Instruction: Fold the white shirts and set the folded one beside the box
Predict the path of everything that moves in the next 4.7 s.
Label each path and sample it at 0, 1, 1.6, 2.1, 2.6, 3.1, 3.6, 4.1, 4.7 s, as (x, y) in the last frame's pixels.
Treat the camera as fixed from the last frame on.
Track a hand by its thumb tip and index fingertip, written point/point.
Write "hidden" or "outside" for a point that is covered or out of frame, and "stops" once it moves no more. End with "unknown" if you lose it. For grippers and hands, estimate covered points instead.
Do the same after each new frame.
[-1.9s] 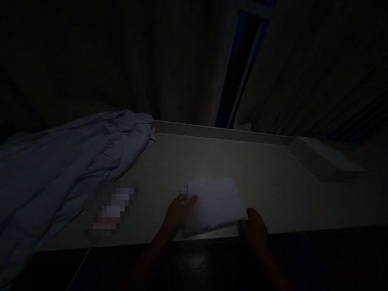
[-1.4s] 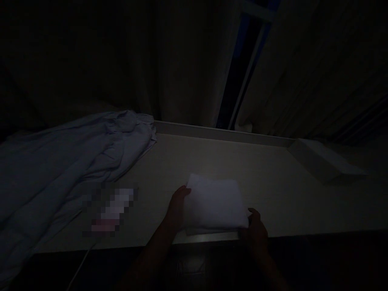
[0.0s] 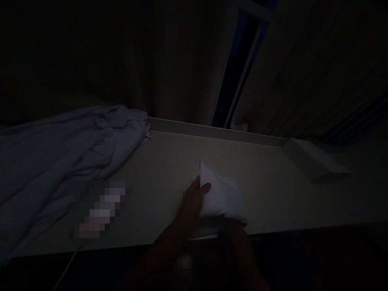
folded white shirt: (219, 198) (242, 205) (228, 211) (228, 213) (225, 211) (222, 208) (222, 208) (229, 208) (224, 207)
left hand: (213, 183)/(212, 181) (220, 206)/(214, 188) (184, 192)/(181, 185) (182, 200)/(179, 190) (179, 198)/(171, 201) (177, 189)/(172, 192) (177, 187)/(172, 189) (234, 219)/(233, 201) (189, 198)/(187, 183)
right hand: (230, 240)/(226, 230) (287, 215)/(287, 204) (282, 205)/(282, 206) (270, 191)/(273, 197) (274, 190)/(271, 191) (271, 187)/(269, 187) (268, 187)/(268, 189) (237, 213)/(232, 200) (261, 193)/(258, 183)

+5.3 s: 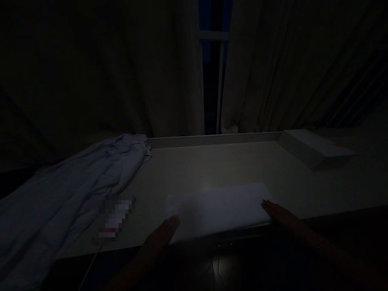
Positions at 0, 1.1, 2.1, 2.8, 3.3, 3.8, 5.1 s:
folded white shirt: (218, 210) (208, 202) (210, 202) (210, 201) (210, 201) (210, 197) (205, 203)
left hand: (167, 241)/(180, 224) (166, 195)/(165, 198) (164, 216)/(164, 208) (166, 220)/(164, 213) (206, 225)/(208, 212) (227, 217)/(230, 201) unknown
right hand: (273, 224)/(263, 206) (251, 183)/(252, 185) (262, 202)/(268, 207) (262, 196)/(266, 199) (240, 218)/(241, 222) (240, 212)/(238, 211) (189, 208)/(187, 208)

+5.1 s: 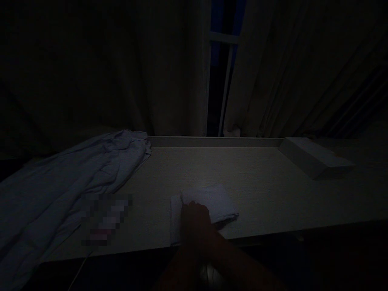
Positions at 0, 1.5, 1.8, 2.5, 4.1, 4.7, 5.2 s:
folded white shirt: (206, 208) (178, 215) (182, 215) (185, 216) (191, 212) stops
right hand: (189, 213)/(188, 213) (191, 239)/(193, 214) (210, 229)/(216, 209) (220, 221)/(220, 216) (209, 188)/(213, 191) stops

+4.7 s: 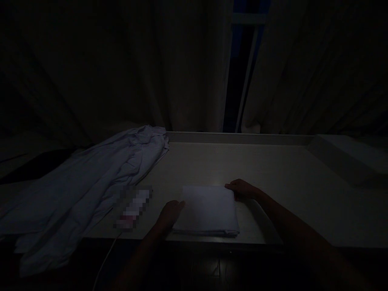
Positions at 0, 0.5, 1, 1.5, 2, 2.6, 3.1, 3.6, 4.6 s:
folded white shirt: (207, 210) (207, 208) (210, 209) (207, 209) (210, 210) (211, 212) (215, 210) (218, 211) hidden
left hand: (186, 201)/(182, 212) (189, 185)/(186, 198) (189, 186)/(185, 196) (189, 187)/(186, 198) (191, 190)/(187, 200) (191, 195)/(188, 201) (214, 207)/(210, 192) (207, 209)/(210, 194) unknown
right hand: (226, 185)/(232, 193) (229, 186)/(232, 192) (231, 187)/(234, 194) (230, 195)/(230, 187) (240, 232)/(237, 213) (247, 231)/(240, 216) (243, 234)/(234, 224) (206, 207)/(209, 193) unknown

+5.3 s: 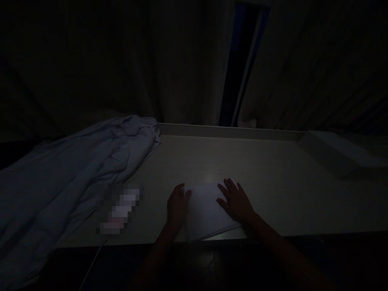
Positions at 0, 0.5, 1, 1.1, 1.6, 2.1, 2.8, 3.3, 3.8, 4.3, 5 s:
folded white shirt: (210, 210) (211, 211) (212, 208) (211, 209) (212, 208) (212, 209) (211, 208) (214, 208) (208, 168) (211, 189) (213, 191)
left hand: (190, 190)/(184, 184) (199, 197)/(197, 188) (215, 217)/(211, 193) (215, 218)/(210, 192) (214, 225)/(207, 192) (206, 211)/(202, 190) (192, 192)/(187, 191) (194, 193)/(193, 194) (179, 190)/(183, 180) (184, 192)/(183, 196) (194, 198)/(189, 208)
right hand: (220, 201)/(220, 185) (219, 200)/(220, 185) (215, 201)/(212, 188) (210, 202)/(209, 188) (217, 194)/(219, 179) (218, 193)/(220, 180) (219, 193)/(220, 180) (230, 186)/(232, 182) (238, 174)/(238, 165) (246, 205)/(246, 196) (237, 208)/(240, 196)

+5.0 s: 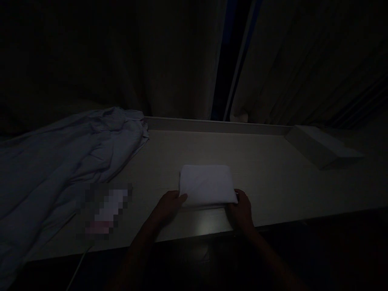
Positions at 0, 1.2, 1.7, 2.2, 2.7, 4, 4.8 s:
left hand: (187, 195)/(183, 205) (193, 189)/(188, 178) (198, 196)/(193, 181) (191, 194)/(187, 178) (190, 195)/(186, 179) (207, 209)/(216, 196) (209, 211)/(217, 196)
right hand: (231, 201)/(233, 190) (222, 216)/(219, 205) (212, 219)/(213, 207) (199, 230)/(200, 211) (183, 244)/(182, 219) (238, 200)/(236, 192) (235, 201)/(237, 190)

